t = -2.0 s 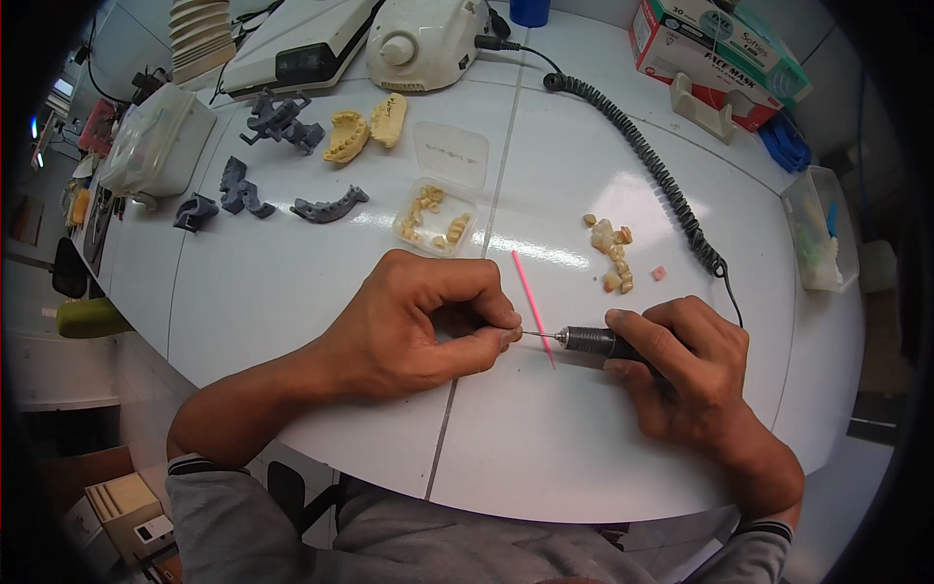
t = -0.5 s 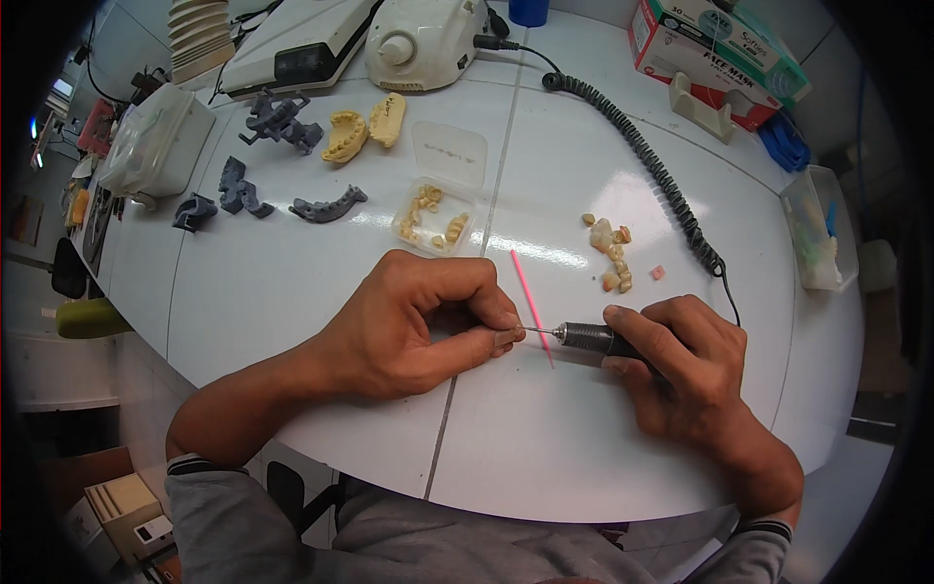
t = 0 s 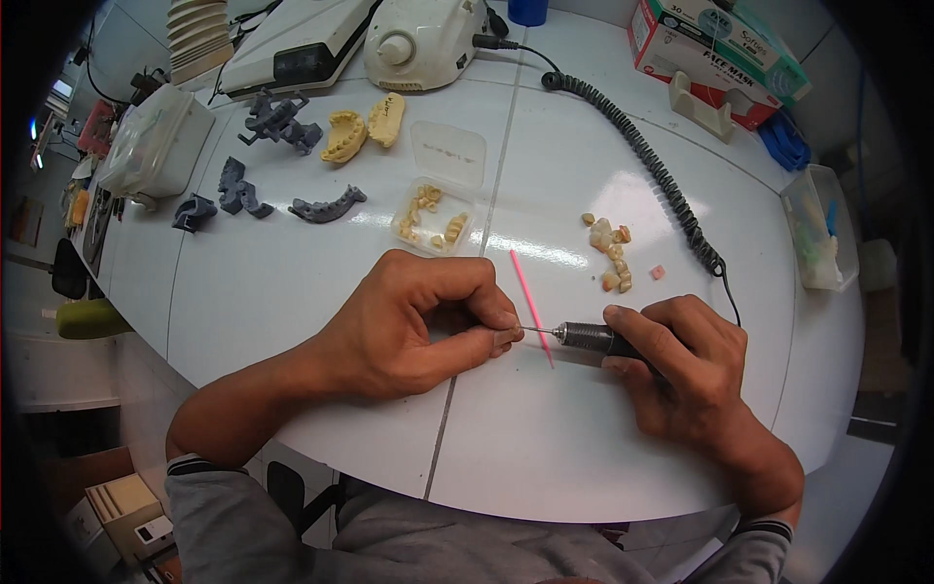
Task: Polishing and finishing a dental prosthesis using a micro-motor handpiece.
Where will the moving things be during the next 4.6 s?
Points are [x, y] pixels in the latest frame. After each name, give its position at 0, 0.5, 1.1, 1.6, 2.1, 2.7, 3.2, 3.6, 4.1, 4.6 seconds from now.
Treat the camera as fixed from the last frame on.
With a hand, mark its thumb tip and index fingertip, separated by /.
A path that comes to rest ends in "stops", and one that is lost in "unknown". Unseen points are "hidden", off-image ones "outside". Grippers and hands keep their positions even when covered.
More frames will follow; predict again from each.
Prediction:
black micro-motor handpiece: [600, 339] [599, 342] [599, 339] [600, 333] [590, 330] [584, 334] stops
small tooth-colored dental crown: [517, 328] [516, 330] [515, 329] [486, 308] [466, 289] [496, 323] [499, 325] [498, 324] [499, 325] hidden
left hand: [484, 335]/[495, 337] [484, 336]/[493, 339] [487, 336]/[492, 338] [476, 316]/[473, 297] [461, 300]/[468, 277] [487, 338]/[493, 322] stops
right hand: [615, 360]/[614, 316] [613, 361]/[613, 319] [614, 361]/[614, 317] [611, 355]/[617, 311] [605, 356]/[613, 311] [593, 361]/[604, 319] stops

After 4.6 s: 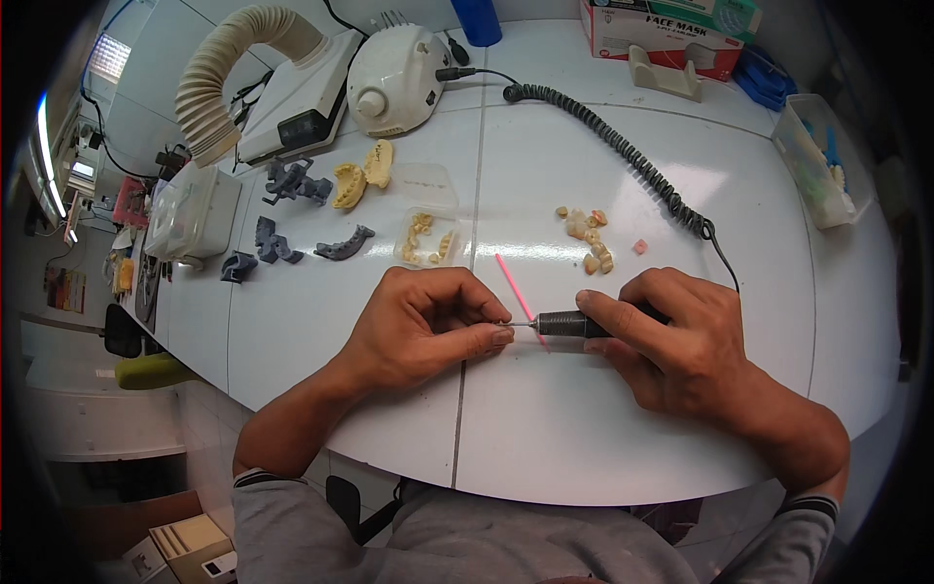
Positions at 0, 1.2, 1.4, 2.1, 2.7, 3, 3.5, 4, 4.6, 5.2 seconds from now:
right hand: [599, 345]/[589, 306] [601, 344]/[592, 305] [601, 344]/[592, 305] [602, 345]/[593, 306] [601, 345]/[593, 308] [601, 344]/[594, 307] [601, 346]/[592, 307] [601, 346]/[593, 308] [605, 342]/[595, 301] [612, 338]/[601, 290]

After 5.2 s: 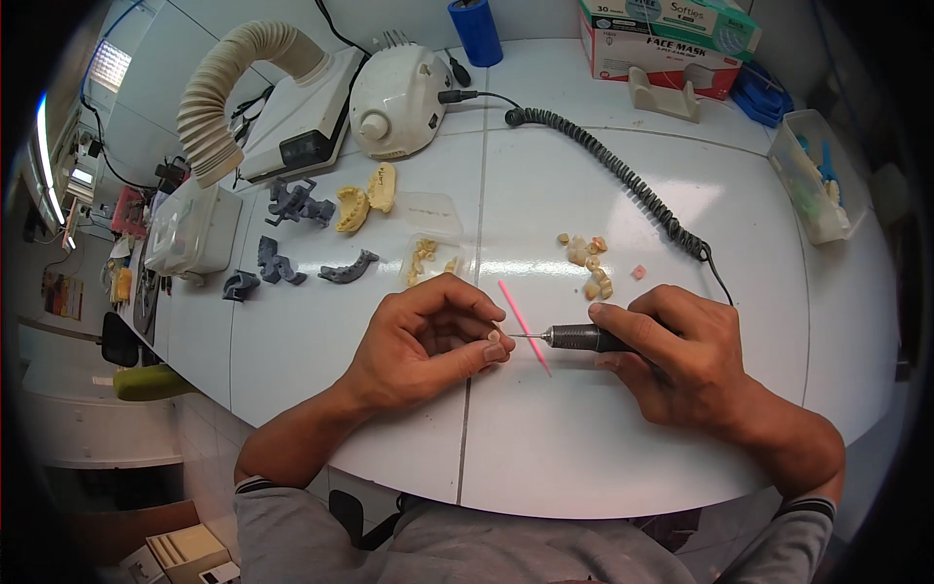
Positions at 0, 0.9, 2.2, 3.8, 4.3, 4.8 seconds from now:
left hand: [490, 349]/[491, 325] [500, 361]/[498, 346] stops

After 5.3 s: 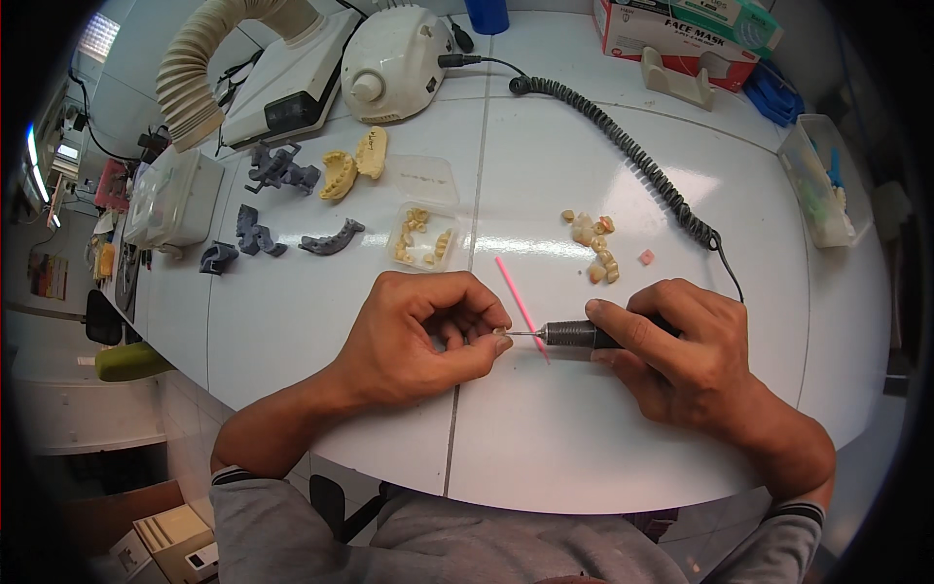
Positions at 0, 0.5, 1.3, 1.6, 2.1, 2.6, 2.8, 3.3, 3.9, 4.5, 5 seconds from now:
black micro-motor handpiece: [585, 334] [586, 335] [584, 333] [585, 330] [600, 320] [604, 322] [608, 322] [600, 317] [607, 326] [600, 332] [597, 326]
left hand: [495, 348]/[492, 331] [494, 347]/[491, 330] [494, 348]/[490, 332] [495, 350]/[490, 331] [491, 334]/[498, 324] [481, 330]/[497, 312] [483, 324]/[493, 305] [489, 313]/[488, 295] [493, 330]/[497, 314] stops
right hand: [606, 356]/[599, 314] [605, 356]/[598, 314] [605, 354]/[600, 312] [605, 354]/[600, 310] [608, 348]/[609, 289] [605, 346]/[604, 288] [607, 345]/[607, 289] [601, 341]/[600, 283] [605, 348]/[610, 291] [600, 358]/[602, 301] [596, 355]/[602, 293]

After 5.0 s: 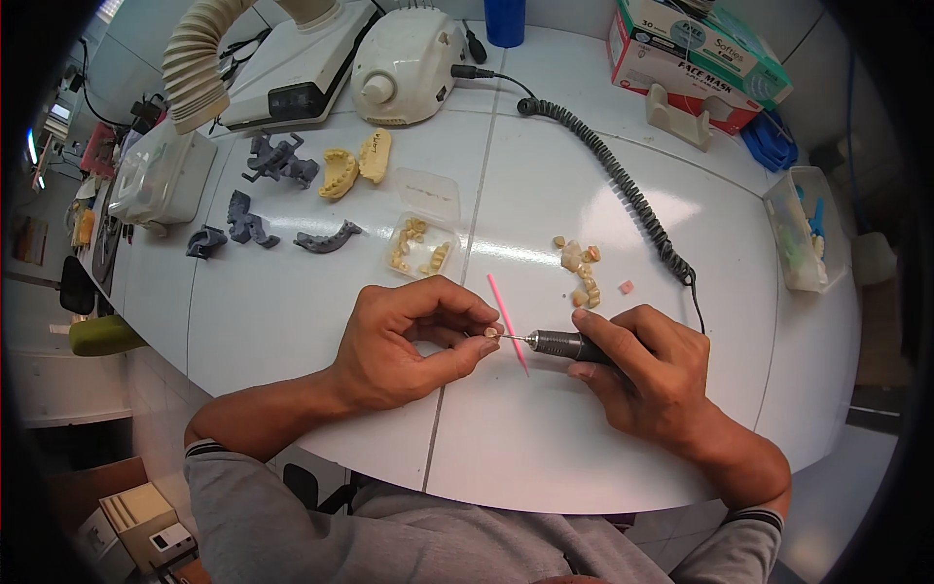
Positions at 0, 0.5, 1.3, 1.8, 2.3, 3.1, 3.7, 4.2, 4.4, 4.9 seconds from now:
black micro-motor handpiece: [575, 346] [571, 353] [567, 354] [566, 353] [567, 350] [573, 351] [563, 342] stops
left hand: [479, 347]/[482, 324] [482, 356]/[481, 337] [477, 361]/[480, 344] [475, 358]/[481, 343] [478, 359]/[480, 343] [473, 352]/[477, 336] [466, 339]/[482, 320] stops

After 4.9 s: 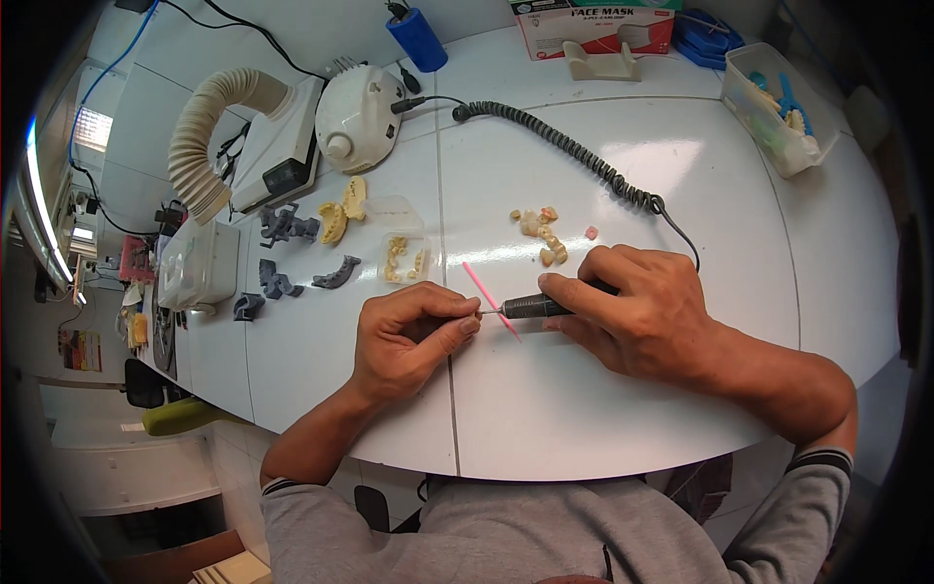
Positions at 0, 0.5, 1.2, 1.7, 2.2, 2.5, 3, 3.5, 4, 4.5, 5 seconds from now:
black micro-motor handpiece: [543, 305] [547, 299] [548, 302] [546, 302] [545, 305] [544, 305] [555, 304] [576, 273] [577, 266] stops
small tooth-colored dental crown: [477, 314] [459, 302] [457, 302] [475, 313] [480, 318] [479, 317] [461, 311] [454, 320] [459, 322] stops
left hand: [467, 325]/[475, 311] [456, 313]/[458, 297] [453, 309]/[454, 293] [465, 323]/[464, 308] [467, 328]/[470, 319] [469, 328]/[473, 317] [451, 320]/[454, 303] [452, 326]/[452, 313] [468, 348]/[464, 336] [453, 331]/[451, 317] [394, 253]/[390, 246]
right hand: [556, 326]/[563, 292] [560, 323]/[568, 286] [562, 326]/[566, 286] [560, 327]/[561, 283] [560, 329]/[561, 292] [558, 329]/[563, 295] [567, 324]/[568, 287] [584, 294]/[579, 250] [584, 286]/[577, 242] [581, 286]/[575, 242] [578, 286]/[571, 246]

